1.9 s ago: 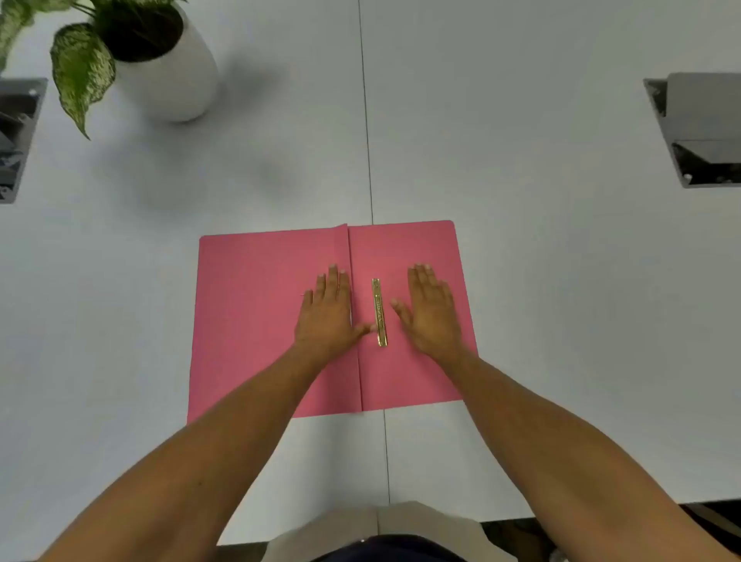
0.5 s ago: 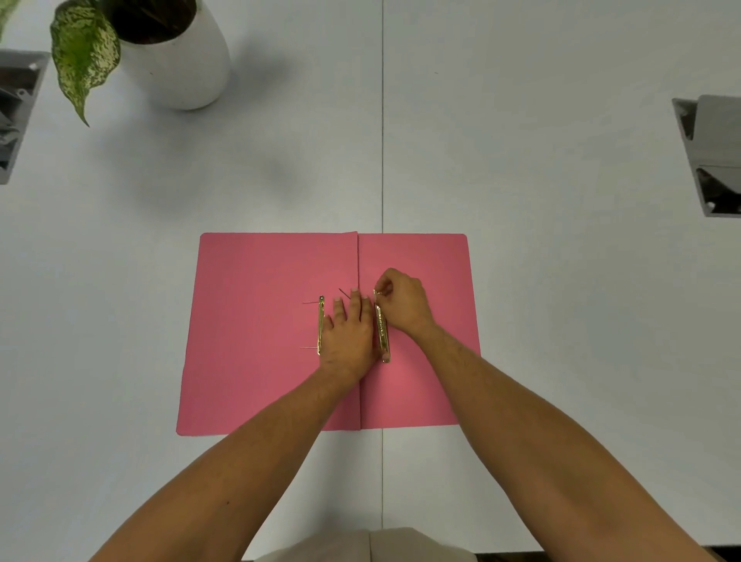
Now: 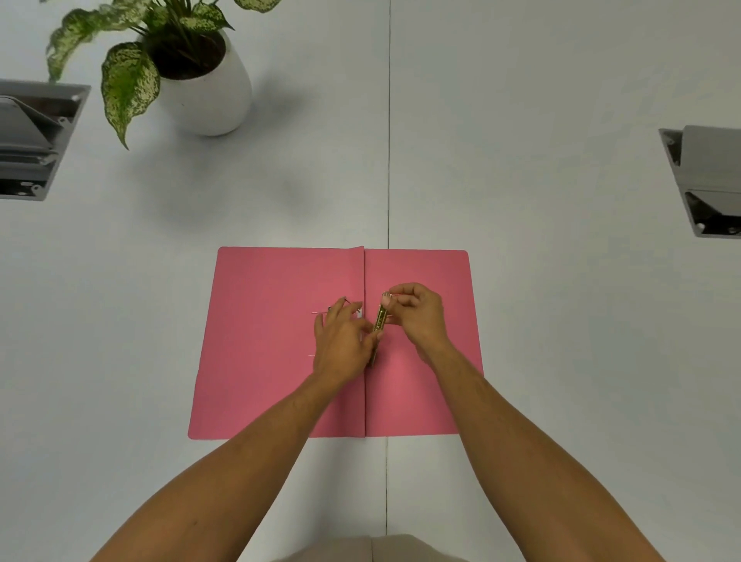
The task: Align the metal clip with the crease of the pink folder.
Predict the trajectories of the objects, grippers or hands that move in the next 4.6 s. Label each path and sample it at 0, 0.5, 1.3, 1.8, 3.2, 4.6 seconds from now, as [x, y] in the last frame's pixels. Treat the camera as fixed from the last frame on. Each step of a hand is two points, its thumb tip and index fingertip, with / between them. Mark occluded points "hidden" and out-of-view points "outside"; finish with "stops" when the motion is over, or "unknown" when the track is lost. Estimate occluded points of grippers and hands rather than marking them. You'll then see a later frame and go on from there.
gold metal clip bar: [379, 328] [365, 327] [359, 334] stops
left hand: [379, 331]/[373, 331] [347, 330]/[355, 324] [351, 364]/[360, 369] [355, 361]/[363, 361] [346, 360]/[362, 354] [358, 344]/[361, 351]
right hand: [382, 302]/[390, 296] [370, 319]/[371, 315] [362, 326]/[363, 322] [363, 324]/[364, 318] [361, 326]/[360, 319] [365, 312]/[359, 309]

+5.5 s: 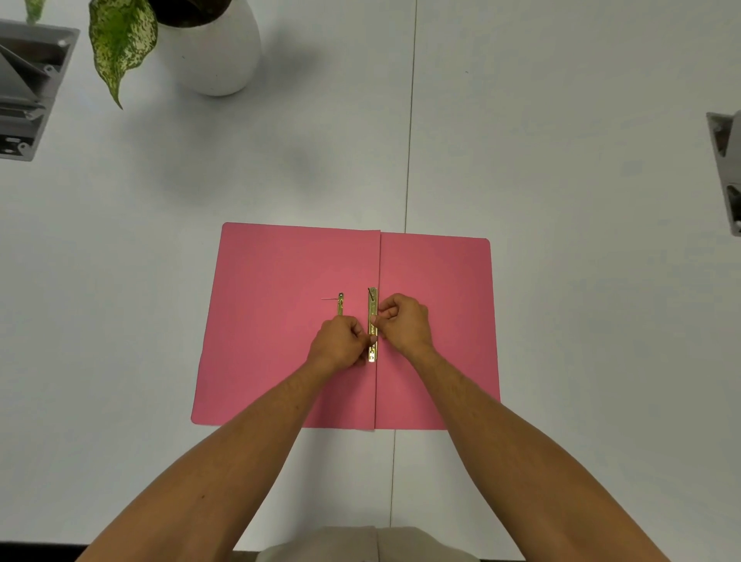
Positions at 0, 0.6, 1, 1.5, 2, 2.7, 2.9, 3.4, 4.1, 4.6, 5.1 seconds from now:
left hand: [373, 339]/[364, 346] [375, 338]/[371, 302] [376, 340]/[362, 310] [375, 338]/[363, 309] [375, 338]/[366, 302] [374, 338]/[368, 296] stops
right hand: [372, 320]/[379, 312] [375, 308]/[379, 305] [367, 293]/[367, 292] [374, 289]/[374, 288] [372, 288]/[376, 285] [377, 299]/[375, 288] [379, 318]/[378, 315] [372, 356]/[377, 349] [377, 360]/[370, 358] [377, 359]/[371, 349] [373, 366]/[378, 358]

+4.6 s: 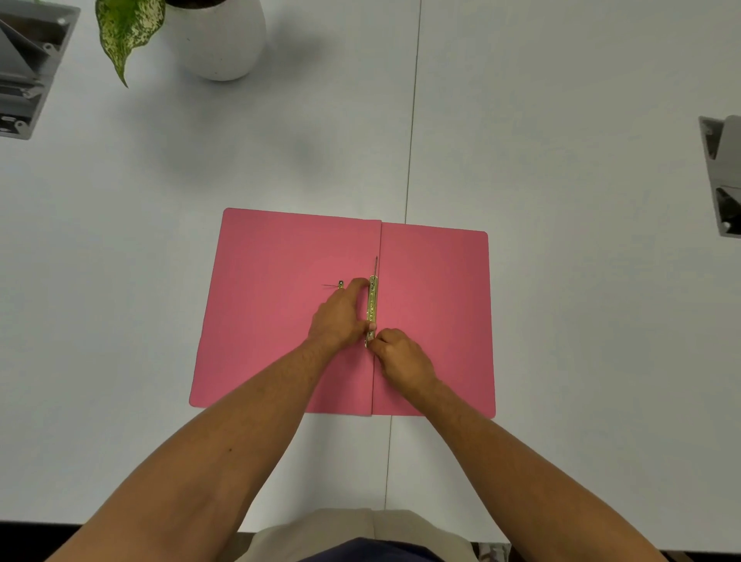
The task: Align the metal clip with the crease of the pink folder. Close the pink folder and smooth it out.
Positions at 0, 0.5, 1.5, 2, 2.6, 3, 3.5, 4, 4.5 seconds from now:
pink folder: [350, 311] [350, 311] [350, 311] [350, 311] [369, 315] [386, 313] [398, 313] [400, 315] [426, 309]
gold metal clip bar: [372, 312] [372, 312] [373, 315] [374, 314] [394, 320] [424, 329] [473, 376] [473, 376] hidden
left hand: [375, 329]/[367, 283] [377, 329]/[367, 283] [374, 333]/[370, 284] [312, 311]/[296, 285] [289, 312]/[229, 294] [295, 313]/[238, 290] [288, 272]/[275, 277] [347, 229]/[347, 255] [402, 319]/[392, 300]
right hand: [375, 346]/[370, 337] [371, 353]/[376, 345] [379, 359]/[371, 347] [377, 355]/[374, 332] [387, 352]/[385, 323] [408, 351]/[402, 320] [417, 351]/[410, 318] [363, 337]/[370, 308] [496, 282]/[444, 293]

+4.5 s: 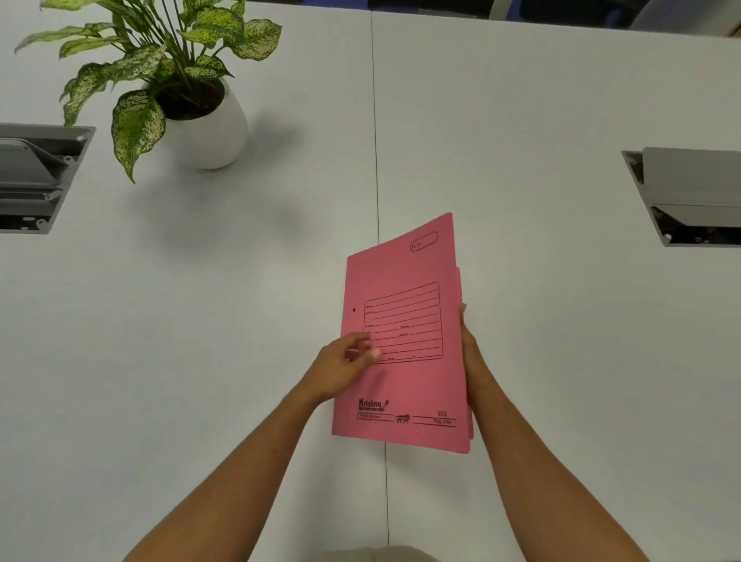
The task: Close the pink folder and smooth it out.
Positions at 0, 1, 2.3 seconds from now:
pink folder: [403, 340] [401, 351] [319, 254]
left hand: [380, 349]/[371, 335] [347, 375]/[343, 353] [266, 262]/[253, 239]
right hand: [454, 306]/[415, 322] [445, 364]/[461, 347] [360, 251]/[372, 235]

